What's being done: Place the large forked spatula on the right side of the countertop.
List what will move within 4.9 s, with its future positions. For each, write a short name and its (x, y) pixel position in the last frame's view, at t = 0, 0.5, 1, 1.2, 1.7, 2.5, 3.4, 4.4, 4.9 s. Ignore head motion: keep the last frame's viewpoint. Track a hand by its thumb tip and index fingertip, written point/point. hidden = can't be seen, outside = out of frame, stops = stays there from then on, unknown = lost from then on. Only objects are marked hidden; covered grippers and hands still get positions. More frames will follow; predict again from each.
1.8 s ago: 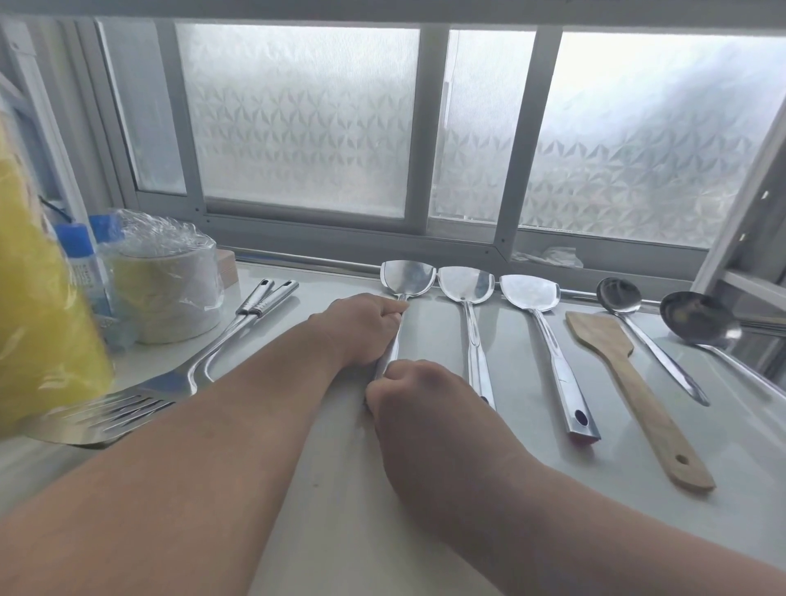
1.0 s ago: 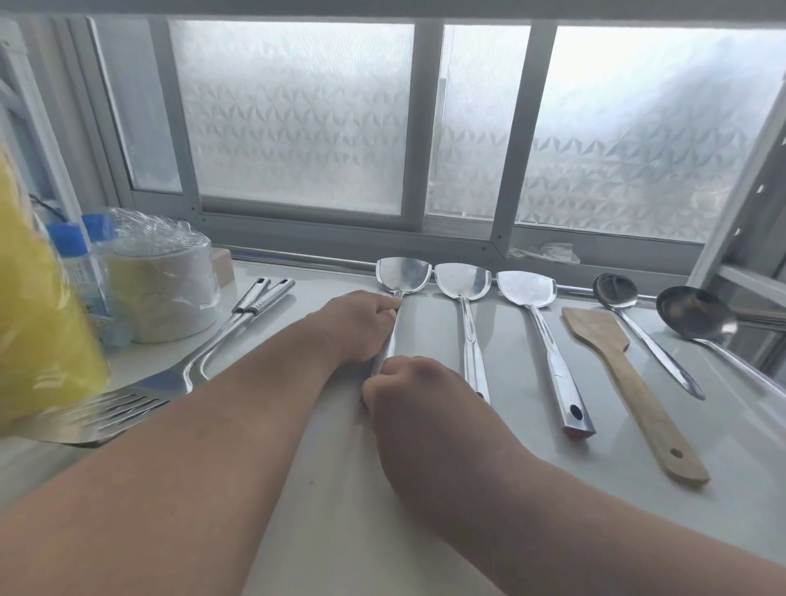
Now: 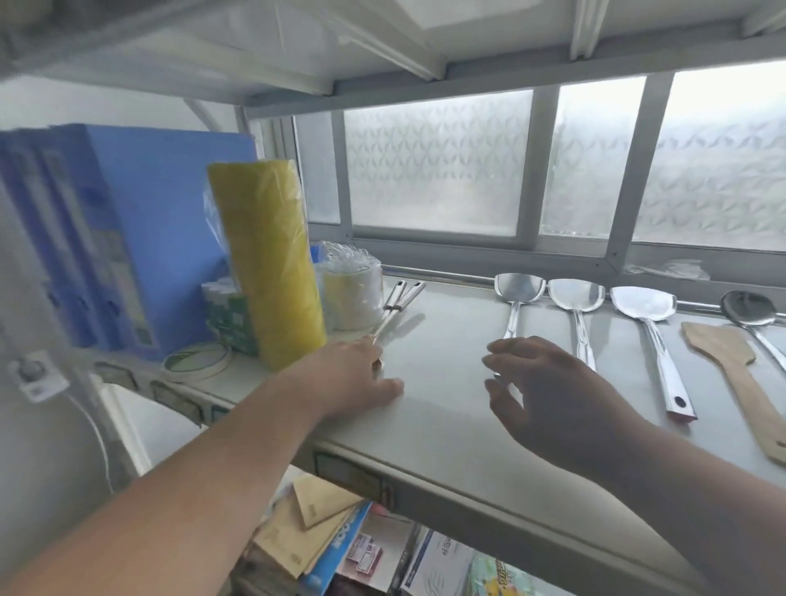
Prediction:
small slotted metal spatula: (386, 324) (360, 351) (381, 339) (402, 306) (473, 330) (466, 295) (434, 330) (440, 315) (442, 313)
left hand: (402, 382)/(378, 366) (349, 383)/(341, 368) (378, 342)/(359, 356) (406, 318)/(390, 338) (484, 350)/(471, 317) (496, 296)/(499, 308) (441, 334)/(432, 330) (436, 318)/(441, 315) (440, 315)/(444, 313)
right hand: (493, 386)/(495, 383) (492, 393)/(490, 396) (505, 381)/(495, 372) (517, 371)/(499, 330) (592, 308)/(585, 291) (515, 359)/(501, 340) (434, 391)/(424, 392) (417, 380)/(414, 379) (414, 379)/(413, 370)

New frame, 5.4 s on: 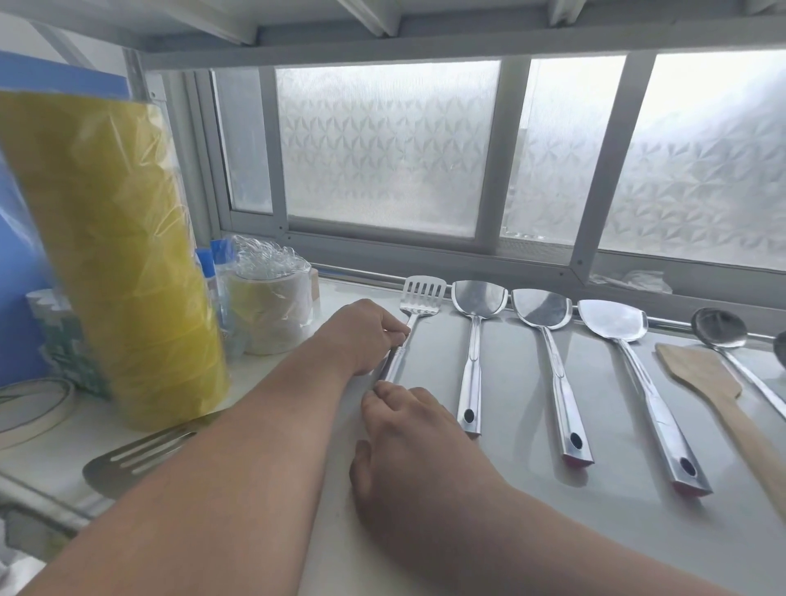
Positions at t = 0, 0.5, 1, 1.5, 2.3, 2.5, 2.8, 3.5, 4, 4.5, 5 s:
small slotted metal spatula: (404, 338) (407, 337) (407, 336) (419, 333) (403, 335) stops
large slotted metal spatula: (147, 455) (147, 455) (147, 455) (147, 455) (274, 370) (256, 384) (307, 323) (445, 209) (421, 271) (325, 354) (333, 354)
left hand: (403, 335)/(408, 331) (402, 332)/(408, 330) (403, 333)/(410, 331) (407, 315)/(415, 315) (179, 476)/(151, 478) (103, 497)/(137, 485) (197, 411)/(221, 419) (109, 207)/(358, 235) (433, 441)/(411, 374) (279, 420)/(281, 402) (321, 378)/(323, 365)
right hand: (360, 441)/(360, 410) (361, 438)/(363, 404) (362, 438)/(365, 413) (383, 424)/(381, 382) (342, 442)/(350, 416) (340, 456)/(342, 432) (392, 423)/(382, 367) (601, 324)/(600, 322) (403, 356)/(406, 400) (271, 476)/(271, 430) (218, 525)/(269, 484)

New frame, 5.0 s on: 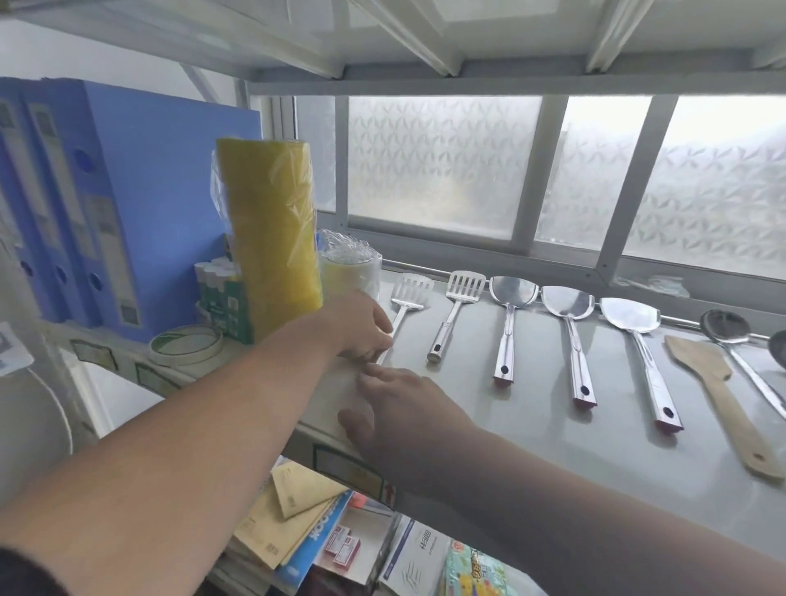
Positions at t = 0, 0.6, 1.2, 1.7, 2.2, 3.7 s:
large slotted metal spatula: (394, 327) (401, 312) stops
left hand: (391, 339)/(391, 331) (394, 320)/(391, 324) (391, 323)/(396, 321) (393, 317)/(398, 316) stops
right hand: (346, 408)/(366, 397) (342, 386)/(371, 342) (351, 378)/(376, 340) (356, 371)/(379, 331) stops

